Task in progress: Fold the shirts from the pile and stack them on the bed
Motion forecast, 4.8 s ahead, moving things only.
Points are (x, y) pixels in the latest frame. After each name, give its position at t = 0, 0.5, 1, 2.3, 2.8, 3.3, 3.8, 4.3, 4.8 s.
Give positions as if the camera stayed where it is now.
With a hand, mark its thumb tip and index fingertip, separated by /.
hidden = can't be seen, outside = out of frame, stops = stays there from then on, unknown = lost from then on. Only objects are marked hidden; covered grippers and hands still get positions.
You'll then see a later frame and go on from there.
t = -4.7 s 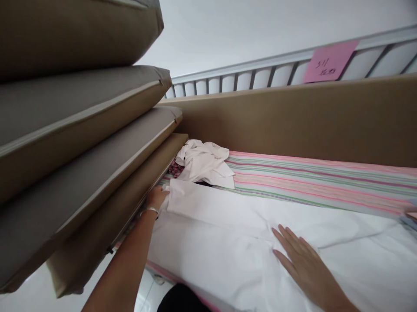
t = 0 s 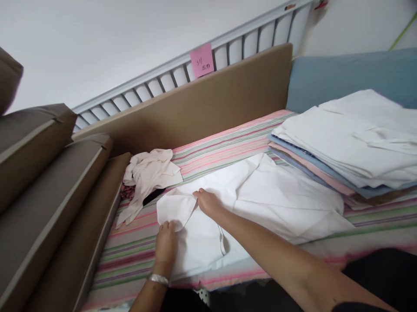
white collared shirt with MOKU label: (240, 215) (240, 214) (244, 212) (216, 215) (214, 214) (215, 203) (236, 209) (228, 208) (230, 213)
left hand: (171, 232)/(175, 227) (178, 176)/(177, 182) (185, 179)/(182, 185) (203, 219)/(198, 208) (208, 221)/(202, 206) (209, 221)/(203, 205) unknown
right hand: (199, 200)/(194, 200) (205, 192)/(203, 191) (191, 207)/(196, 182) (170, 196)/(178, 190) (164, 196)/(167, 195) (185, 211)/(181, 201) (198, 180)/(198, 180) (194, 184)/(195, 185) (195, 179)/(195, 178)

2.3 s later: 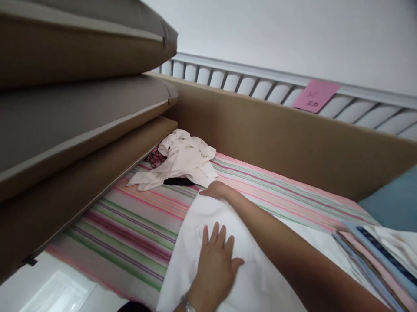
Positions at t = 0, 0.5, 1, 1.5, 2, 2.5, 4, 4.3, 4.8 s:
white collared shirt with MOKU label: (251, 264) (251, 261) (258, 249) (266, 271) (264, 266) (267, 275) (303, 309) (292, 292) (281, 294)
left hand: (243, 261)/(234, 238) (248, 269)/(239, 239) (245, 267)/(241, 240) unknown
right hand: (199, 194)/(209, 195) (191, 189)/(193, 190) (210, 225)/(207, 210) (238, 202)/(235, 202) (231, 203)/(231, 204) (238, 199)/(235, 197) outside outside outside

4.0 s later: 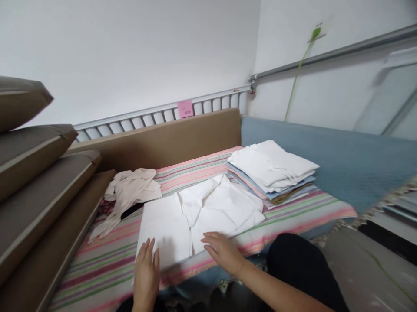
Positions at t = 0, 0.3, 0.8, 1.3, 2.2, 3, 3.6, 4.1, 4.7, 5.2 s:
white collared shirt with MOKU label: (195, 218) (196, 216) (202, 222) (200, 219) (171, 226) (177, 232) (200, 227) (206, 227) stops
left hand: (157, 252)/(154, 240) (185, 219)/(178, 210) (193, 208)/(183, 202) (194, 198)/(186, 195) (148, 230)/(149, 223) (136, 260)/(130, 263) (161, 208)/(160, 204) (171, 230)/(168, 234) (173, 227)/(169, 231) (171, 216)/(169, 217)
right hand: (207, 246)/(202, 242) (264, 216)/(263, 213) (255, 206)/(256, 207) (242, 196)/(244, 197) (160, 251)/(150, 243) (189, 195)/(191, 198) (230, 220)/(230, 220) (231, 198)/(232, 201) (221, 197)/(217, 198) (212, 189)/(210, 192)

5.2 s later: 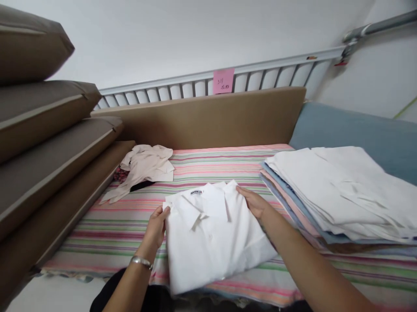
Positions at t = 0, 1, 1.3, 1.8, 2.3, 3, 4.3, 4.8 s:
white collared shirt with MOKU label: (212, 236) (208, 234) (208, 232) (206, 231) (206, 229) (206, 229) (215, 208) (251, 208)
left hand: (173, 208)/(171, 207) (171, 205)/(170, 207) (169, 204)/(169, 207) (165, 217)/(169, 224) (171, 206)/(171, 212) (165, 229)/(170, 238) unknown

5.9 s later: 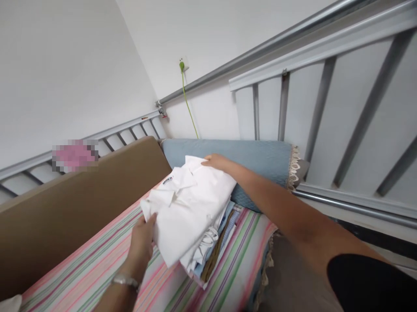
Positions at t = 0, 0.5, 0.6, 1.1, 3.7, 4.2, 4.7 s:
white collared shirt with MOKU label: (189, 206) (189, 199) (192, 217) (195, 218) (187, 219) stops
cream long-sleeved shirt: (10, 305) (10, 305) (10, 305) (10, 305) outside outside outside
left hand: (157, 213)/(156, 211) (158, 170)/(156, 172) (165, 185)/(165, 187) (171, 186)/(167, 179) outside unknown
right hand: (202, 164)/(203, 165) (216, 196)/(214, 186) (212, 221)/(210, 213) (218, 229)/(214, 233) unknown

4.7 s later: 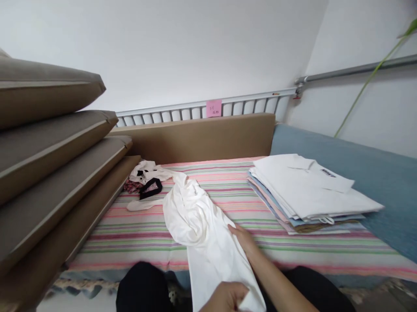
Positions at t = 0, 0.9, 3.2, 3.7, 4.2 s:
cream long-sleeved shirt: (203, 232) (212, 233) (159, 256) (168, 219) (189, 238)
left hand: outside (197, 251)/(191, 232) (74, 278)/(74, 278) (101, 192)/(102, 192) (137, 221)/(142, 215)
right hand: (226, 225)/(223, 226) (241, 223)/(237, 221) (182, 207)/(182, 209) (239, 171)/(240, 171) (239, 215)/(241, 219)

